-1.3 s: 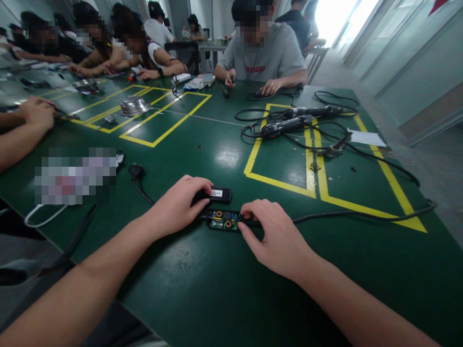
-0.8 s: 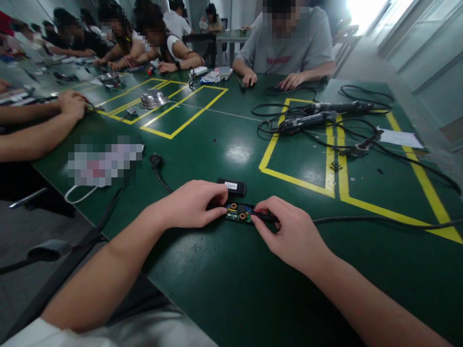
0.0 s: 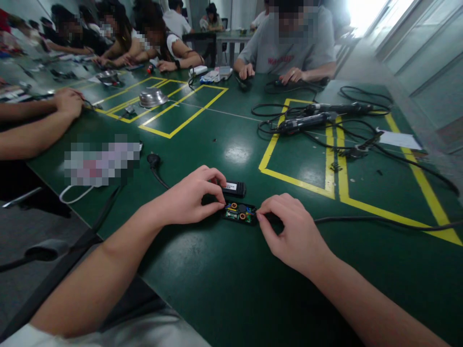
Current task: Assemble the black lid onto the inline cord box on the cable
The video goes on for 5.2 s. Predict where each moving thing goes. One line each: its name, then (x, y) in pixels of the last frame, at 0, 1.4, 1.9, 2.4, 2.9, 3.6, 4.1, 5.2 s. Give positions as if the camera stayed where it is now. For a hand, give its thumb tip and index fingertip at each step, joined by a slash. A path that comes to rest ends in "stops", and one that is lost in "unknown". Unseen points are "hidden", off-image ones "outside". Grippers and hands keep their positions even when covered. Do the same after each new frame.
black lid with white label: (231, 188) (230, 188) (231, 187) (231, 187) (231, 189) (239, 212) (235, 193) (230, 187)
left hand: (223, 206)/(223, 210) (224, 193)/(221, 191) (222, 209)/(219, 210) (220, 207)/(220, 212) (225, 196)/(233, 184) (230, 219)/(244, 207) (229, 199)/(233, 184) (218, 204)/(219, 208)
right hand: (262, 213)/(261, 222) (256, 218)/(254, 215) (254, 216)/(257, 220) (261, 216)/(260, 223) (262, 217)/(255, 196) (248, 221)/(247, 208) (255, 219)/(256, 202) (262, 214)/(256, 219)

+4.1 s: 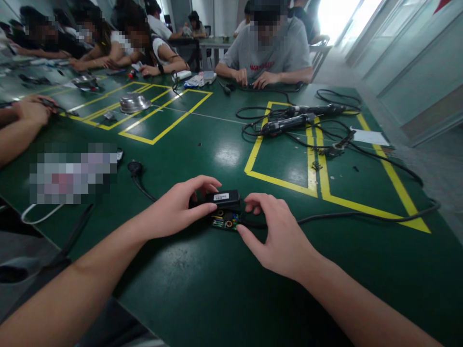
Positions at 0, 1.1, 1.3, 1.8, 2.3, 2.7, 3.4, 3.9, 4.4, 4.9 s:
black lid with white label: (221, 199) (216, 193) (216, 193) (216, 195) (224, 203) (218, 195) (224, 222) (224, 221) (218, 192) (218, 194)
inline cord box with circuit board: (226, 221) (225, 218) (225, 215) (225, 215) (226, 224) (224, 225) (225, 231) (225, 230) (224, 224) (227, 214)
left hand: (215, 205)/(220, 190) (204, 212)/(205, 216) (205, 210)/(200, 216) (210, 199)/(218, 187) (215, 207)/(224, 203) (211, 201)/(216, 191) (216, 230)/(227, 216) (217, 231)/(228, 216) (213, 199)/(213, 188) (210, 211)/(207, 214)
right hand: (243, 224)/(243, 207) (249, 219)/(244, 224) (249, 217)/(245, 225) (250, 220)/(243, 201) (244, 227)/(238, 203) (234, 233)/(235, 202) (233, 233)/(234, 219) (233, 233)/(235, 219) (245, 226)/(239, 208) (246, 216)/(241, 218)

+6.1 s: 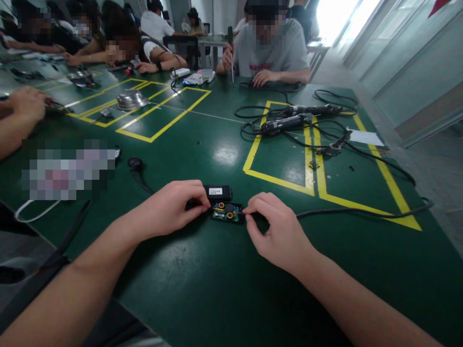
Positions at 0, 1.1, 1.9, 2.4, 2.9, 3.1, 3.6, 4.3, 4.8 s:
black lid with white label: (216, 193) (228, 211) (226, 211) (228, 212) (226, 205) (219, 187) stops
left hand: (205, 206)/(204, 213) (219, 215)/(230, 210) (219, 219)/(230, 211) (219, 219)/(230, 213) (218, 209)/(227, 192) (214, 192)/(215, 184) (209, 212)/(206, 212) (203, 206)/(204, 213) (205, 207)/(208, 210)
right hand: (251, 215)/(246, 220) (240, 222)/(240, 197) (240, 218)/(238, 200) unknown

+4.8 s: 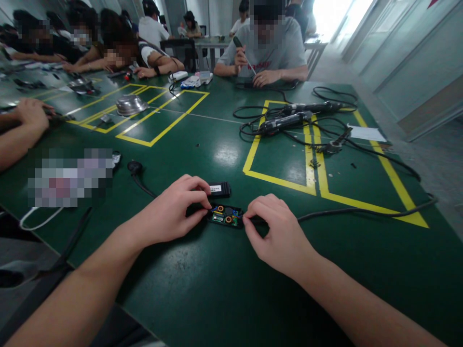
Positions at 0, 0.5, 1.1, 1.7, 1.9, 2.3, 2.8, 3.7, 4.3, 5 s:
black lid with white label: (216, 190) (219, 193) (225, 214) (216, 193) (217, 192) (217, 192) (217, 192) (213, 192) (226, 214) (227, 213)
left hand: (206, 209)/(209, 213) (213, 201)/(218, 183) (217, 220)/(228, 207) (209, 197)/(204, 198) (208, 214)/(204, 215) (209, 213)/(205, 214) (208, 210)/(208, 215) (206, 199)/(211, 192) (218, 222)/(229, 212) (218, 216)/(228, 209)
right hand: (249, 217)/(248, 227) (251, 223)/(243, 206) (236, 223)/(235, 212) (244, 220)/(241, 216) (243, 220)/(239, 220) (245, 218)/(241, 219) (250, 217)/(245, 224) (250, 220)/(242, 215) (242, 225)/(238, 210) (240, 222)/(239, 210)

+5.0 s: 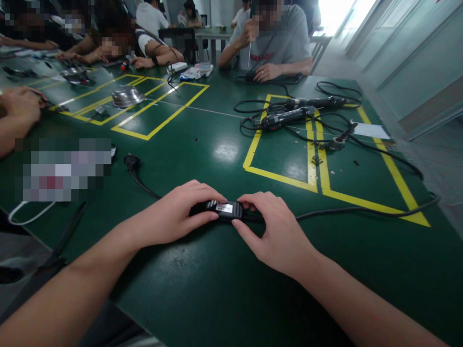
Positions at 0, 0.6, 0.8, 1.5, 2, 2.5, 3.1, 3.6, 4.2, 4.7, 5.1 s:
black lid with white label: (225, 209) (214, 188) (214, 188) (214, 188) (214, 188) (215, 188) (223, 213) (223, 213) (213, 188) stops
left hand: (216, 213)/(226, 205) (207, 205)/(203, 210) (204, 213)/(201, 213) (201, 209)/(200, 215) (202, 209)/(199, 217) (205, 193)/(214, 185) (212, 218)/(224, 205) (214, 220)/(224, 208) (207, 193)/(206, 182) (205, 213)/(200, 215) (205, 210)/(204, 209)
right hand: (238, 219)/(238, 206) (243, 217)/(239, 219) (241, 217)/(238, 218) (251, 209)/(241, 213) (248, 210)/(241, 214) (250, 209)/(241, 208) (249, 207)/(238, 202) (243, 210)/(234, 210) (246, 215)/(246, 220) (242, 218)/(238, 220) (248, 215)/(241, 218)

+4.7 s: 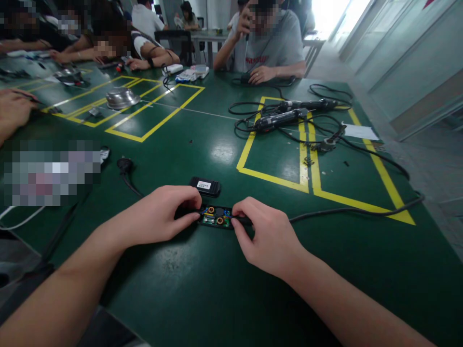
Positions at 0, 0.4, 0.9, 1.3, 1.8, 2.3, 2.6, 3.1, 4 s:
black lid with white label: (205, 186) (205, 186) (205, 186) (207, 187) (217, 213) (218, 213) (217, 213) (217, 213) (205, 186)
left hand: (198, 214)/(194, 216) (198, 211)/(198, 211) (198, 209)/(193, 216) (198, 193)/(211, 183) (208, 218)/(220, 203) (208, 220)/(222, 206) (207, 220)/(221, 206) (209, 220)/(222, 206) (200, 211)/(198, 210)
right hand: (236, 219)/(232, 221) (242, 216)/(234, 219) (242, 216)/(237, 223) (244, 214)/(234, 213) (249, 226)/(234, 203) (228, 223)/(227, 209) (229, 223)/(228, 209) (229, 223)/(228, 210) (237, 217)/(234, 220)

